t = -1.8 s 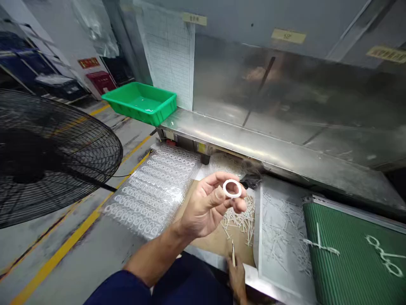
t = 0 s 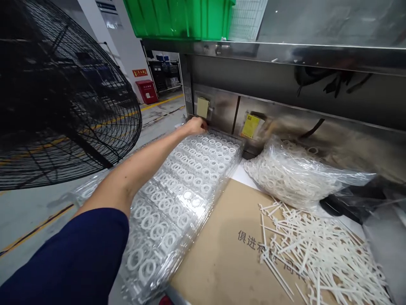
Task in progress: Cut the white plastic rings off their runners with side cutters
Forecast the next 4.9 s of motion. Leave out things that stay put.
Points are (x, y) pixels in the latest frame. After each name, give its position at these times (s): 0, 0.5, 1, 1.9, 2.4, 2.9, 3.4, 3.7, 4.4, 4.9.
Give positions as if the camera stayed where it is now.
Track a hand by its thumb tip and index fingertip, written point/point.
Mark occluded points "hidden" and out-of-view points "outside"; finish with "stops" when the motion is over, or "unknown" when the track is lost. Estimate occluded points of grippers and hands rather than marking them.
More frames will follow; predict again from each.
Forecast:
side cutters: hidden outside outside (262, 300) (254, 302) outside outside outside outside outside
white plastic ring: hidden hidden hidden outside (254, 277) (233, 279) (247, 292) outside outside outside
white plastic ring: hidden hidden hidden hidden hidden hidden (278, 276) (289, 288) (297, 298) (300, 303)
white plastic runner: hidden hidden hidden outside (263, 273) (244, 266) (261, 272) (271, 284) (278, 293) (280, 297)
left hand: (205, 132)/(207, 130) (216, 133)/(213, 127) outside unknown

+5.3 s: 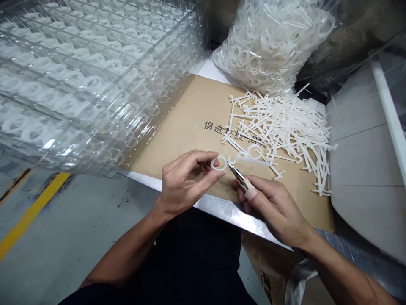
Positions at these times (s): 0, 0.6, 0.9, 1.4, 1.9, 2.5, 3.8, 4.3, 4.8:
white plastic ring: (218, 163) (220, 163) (218, 163) (219, 165) (219, 166) (219, 166) outside outside hidden
white plastic ring: (255, 152) (257, 163) (257, 169) (257, 169) (257, 169) (257, 169) hidden hidden hidden
white plastic runner: (239, 156) (256, 159) (256, 159) (256, 159) (256, 159) (256, 159) hidden hidden hidden
left hand: (221, 172)/(218, 157) (223, 171)/(219, 157) (221, 173)/(215, 158) (223, 178)/(216, 158) (224, 178)/(217, 160) (224, 177)/(218, 160) outside outside outside
right hand: (243, 186)/(241, 201) (241, 183)/(238, 199) (245, 178)/(237, 194) (243, 180)/(236, 195) (244, 181)/(233, 193) (244, 182)/(233, 193) (246, 181)/(241, 200) unknown

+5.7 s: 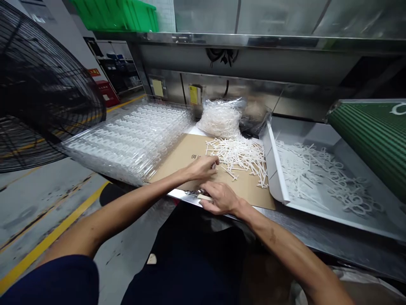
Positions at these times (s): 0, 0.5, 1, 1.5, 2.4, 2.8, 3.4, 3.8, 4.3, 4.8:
side cutters: (202, 196) (200, 194) (201, 189) (209, 175) stops
white plastic ring: (214, 165) (191, 173) (186, 169) (192, 164) stops
white plastic runner: hidden (193, 167) (191, 164) (199, 163) (204, 164) (205, 165) stops
left hand: (213, 170)/(217, 166) (194, 176)/(192, 173) (188, 172)/(185, 170) (198, 168)/(193, 162) (200, 172)/(196, 165) stops
right hand: (201, 200)/(202, 194) (201, 201)/(201, 193) (203, 196)/(202, 189) (210, 179)/(208, 183) (209, 179)/(211, 188) stops

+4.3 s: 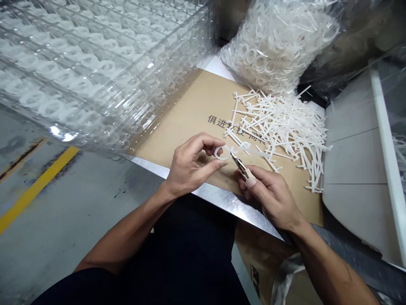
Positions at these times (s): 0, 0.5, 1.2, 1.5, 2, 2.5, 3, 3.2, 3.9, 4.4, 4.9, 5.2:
white plastic ring: (222, 152) (222, 153) (223, 152) (220, 150) (210, 152) (213, 156) (210, 156) (211, 157) (212, 160) (213, 161) (214, 164) (218, 160)
white plastic runner: (241, 147) (241, 148) (250, 151) hidden hidden hidden hidden hidden hidden hidden hidden hidden
left hand: (226, 163)/(224, 146) (226, 164)/(224, 146) (227, 162)/(224, 146) (225, 161)/(223, 142) (216, 160)/(211, 144) (216, 163)/(216, 150) (202, 154)/(219, 154) (201, 154)/(219, 154) (204, 158)/(223, 151) (214, 169)/(218, 153) (217, 172)/(218, 155) (219, 166)/(221, 152)
right hand: (244, 175)/(238, 184) (245, 175)/(238, 183) (245, 171)/(236, 183) (249, 166)/(245, 185) (248, 167)/(236, 176) (246, 169)/(248, 187) (246, 170)/(247, 187) (246, 170)/(246, 186) (245, 170)/(239, 181) stops

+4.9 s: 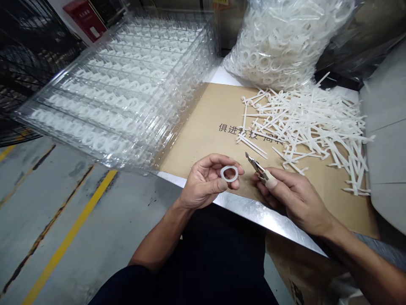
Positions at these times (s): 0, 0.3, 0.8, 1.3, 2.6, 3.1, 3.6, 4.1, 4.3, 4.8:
side cutters: (260, 170) (259, 168) (250, 181) (242, 185) hidden (264, 180) (273, 171) (273, 164) (265, 157) (263, 155)
white plastic ring: (229, 174) (232, 169) outside hidden hidden hidden hidden hidden hidden hidden
white runner with two rings: hidden hidden hidden hidden hidden outside outside outside (268, 136) (223, 150)
left hand: (232, 182)/(232, 164) (234, 176)/(234, 161) outside outside outside outside unknown
right hand: (263, 177)/(260, 189) (264, 175)/(258, 188) (255, 195)/(252, 184) (244, 200)/(250, 189) (248, 182)/(253, 162) (257, 182)/(261, 158) (260, 177)/(265, 163) (261, 169)/(261, 155) (261, 169)/(260, 154) (258, 165)/(259, 150)

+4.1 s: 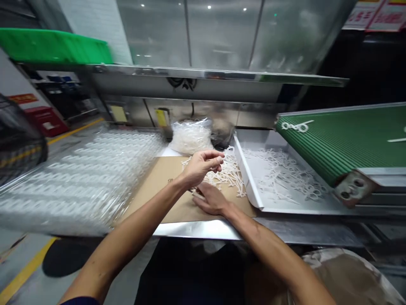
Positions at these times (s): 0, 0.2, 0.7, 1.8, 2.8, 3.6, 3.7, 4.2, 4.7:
side cutters: (198, 193) (193, 190) (194, 190) (203, 188) (203, 186) (203, 188) (203, 187) (200, 190) (198, 192)
white runner with two rings: (221, 161) (181, 177) (170, 195) (165, 197) stops
stack of clear plastic trays: (82, 178) (82, 178) (82, 178) (82, 178) (82, 178) (82, 178) (82, 178) (89, 179) (91, 176)
left hand: (224, 159)/(224, 157) (181, 175)/(183, 171) (165, 201)/(170, 196) outside outside/(156, 296) outside/(141, 291) (120, 294)/(135, 277) (123, 217)/(63, 225) (120, 214)/(61, 226)
right hand: (191, 198)/(191, 190) (192, 198)/(190, 190) (192, 197)/(191, 188) (198, 192)/(198, 183) (201, 193)/(202, 182) (200, 192)/(201, 183) (199, 193)/(200, 184) (198, 197)/(198, 186) (198, 199)/(195, 188)

